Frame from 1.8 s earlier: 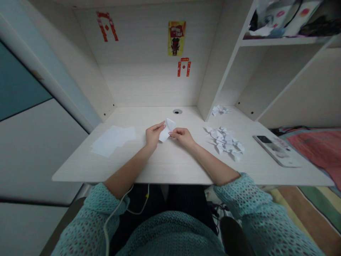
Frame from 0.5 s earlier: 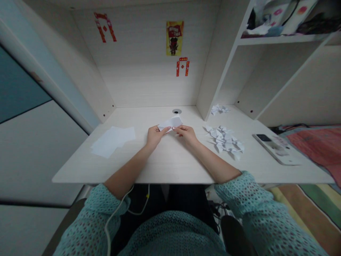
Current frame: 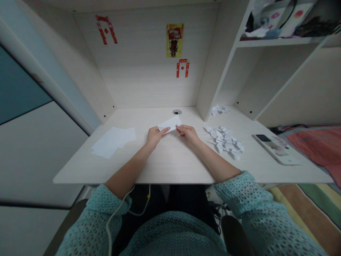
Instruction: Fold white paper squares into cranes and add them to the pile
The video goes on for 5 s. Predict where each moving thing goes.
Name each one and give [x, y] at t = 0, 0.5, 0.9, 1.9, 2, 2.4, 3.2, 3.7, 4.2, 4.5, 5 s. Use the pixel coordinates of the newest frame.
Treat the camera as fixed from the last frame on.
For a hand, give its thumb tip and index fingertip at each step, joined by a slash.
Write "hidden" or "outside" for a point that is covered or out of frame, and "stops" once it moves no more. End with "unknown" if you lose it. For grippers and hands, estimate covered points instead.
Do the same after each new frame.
white paper square: [170, 124] [167, 124] [168, 128] [168, 125] [168, 126] [168, 124] [170, 123] [170, 125] [171, 125] [169, 124] [168, 131]
left hand: [171, 129]/[168, 129] [168, 128]/[166, 128] [167, 127]/[165, 128] [159, 123]/[159, 123] [159, 123]/[159, 124] [159, 123]/[157, 128] [170, 130]/[168, 132] [171, 131]/[169, 132] [169, 128]/[169, 133] [166, 125]/[168, 133] [166, 129]/[164, 134]
right hand: [176, 126]/[177, 131] [181, 123]/[176, 128] [171, 136]/[172, 138] [168, 135]/[169, 138] [168, 135]/[170, 138] [171, 131]/[173, 135] [177, 126]/[178, 132] [173, 129]/[174, 133] [176, 126]/[175, 132] [178, 125]/[174, 132] [174, 131]/[174, 132]

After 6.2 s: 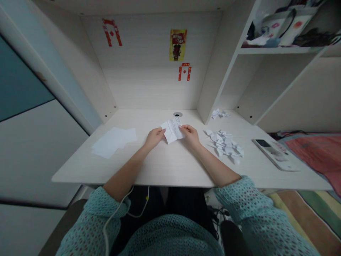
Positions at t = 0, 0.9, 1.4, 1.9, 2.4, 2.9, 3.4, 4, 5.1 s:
left hand: [166, 130]/[169, 132] [160, 130]/[162, 128] [168, 127]/[169, 127] [170, 132]/[170, 128] [170, 132]/[169, 128] [170, 132]/[170, 129] [170, 130]/[169, 126] [168, 128]/[167, 125] [173, 130]/[172, 133]
right hand: [180, 127]/[181, 129] [181, 127]/[178, 127] [179, 128]/[178, 129] [176, 130]/[175, 128] [177, 130]/[176, 126] [179, 129]/[178, 125] [172, 132]/[172, 136] [171, 133]/[172, 138] [175, 130]/[174, 134]

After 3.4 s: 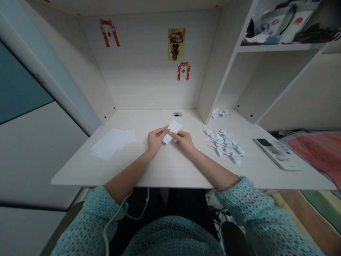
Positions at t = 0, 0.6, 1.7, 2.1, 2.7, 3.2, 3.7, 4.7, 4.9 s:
left hand: [169, 130]/[168, 126] [167, 129]/[166, 126] [172, 131]/[171, 134] [172, 131]/[171, 134] [171, 131]/[170, 133] [170, 132]/[168, 132] [169, 131]/[170, 133] [157, 126]/[157, 132] [155, 127]/[156, 132]
right hand: [171, 133]/[172, 136] [170, 134]/[172, 138] [174, 131]/[174, 134] [175, 130]/[177, 134] [180, 127]/[181, 131] [177, 130]/[176, 131] [171, 135]/[171, 139] [166, 140]/[167, 143] [165, 140]/[167, 143]

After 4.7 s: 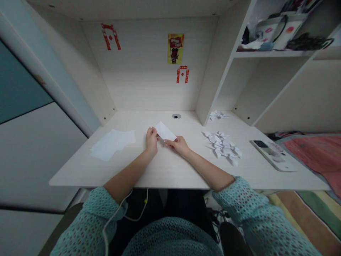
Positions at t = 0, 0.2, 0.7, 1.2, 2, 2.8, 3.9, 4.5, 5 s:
white paper square: [165, 132] [164, 132] [165, 131] [171, 125] [169, 132] [172, 131] [170, 128] stops
left hand: [156, 128]/[156, 133] [154, 128]/[155, 134] [153, 125]/[156, 133] [149, 124]/[154, 128] [165, 132]/[163, 130] [168, 132]/[169, 129] [162, 131]/[163, 131] [157, 127]/[160, 127] [163, 130]/[163, 133]
right hand: [165, 141]/[166, 144] [164, 142]/[166, 145] [164, 141]/[165, 143] [170, 133]/[170, 137] [174, 133]/[172, 134] [175, 131]/[174, 133] [180, 129]/[182, 125] [178, 129]/[178, 131] [179, 128]/[180, 124]

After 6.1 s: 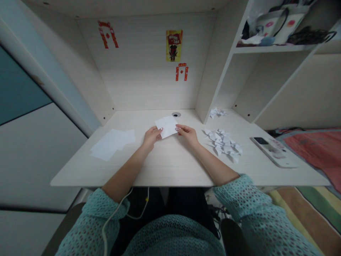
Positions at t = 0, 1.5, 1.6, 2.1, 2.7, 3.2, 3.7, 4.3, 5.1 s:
white paper square: [167, 127] [169, 131] [169, 131] [170, 131] [168, 131] [167, 130] [168, 132] [169, 131] [174, 133]
left hand: [164, 129]/[161, 127] [163, 129]/[164, 128] [164, 130]/[164, 129] [164, 131]/[164, 129] [163, 129]/[164, 127] [165, 128]/[165, 128] [166, 131]/[167, 129] [165, 130]/[164, 123] [172, 135]/[172, 131]
right hand: [177, 129]/[176, 126] [180, 127]/[179, 124] [180, 127]/[180, 124] [178, 127]/[177, 126] [175, 131]/[175, 125] [174, 134]/[173, 126] [172, 137]/[171, 128] [173, 134]/[173, 126] [173, 133]/[175, 123]

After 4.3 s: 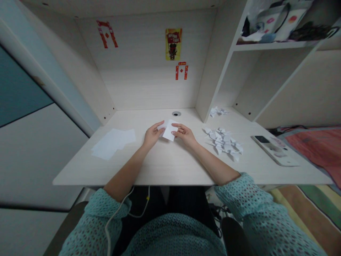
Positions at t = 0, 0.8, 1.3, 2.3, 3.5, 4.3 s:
left hand: [165, 129]/[164, 122] [172, 134]/[172, 130] [168, 130]/[169, 129] [168, 131]/[169, 127] [171, 134]/[170, 134] [168, 130]/[167, 125]
right hand: [173, 133]/[172, 126] [173, 133]/[175, 123] [173, 131]/[172, 126] [168, 138]/[166, 129] [172, 132]/[172, 128] [173, 130]/[173, 131]

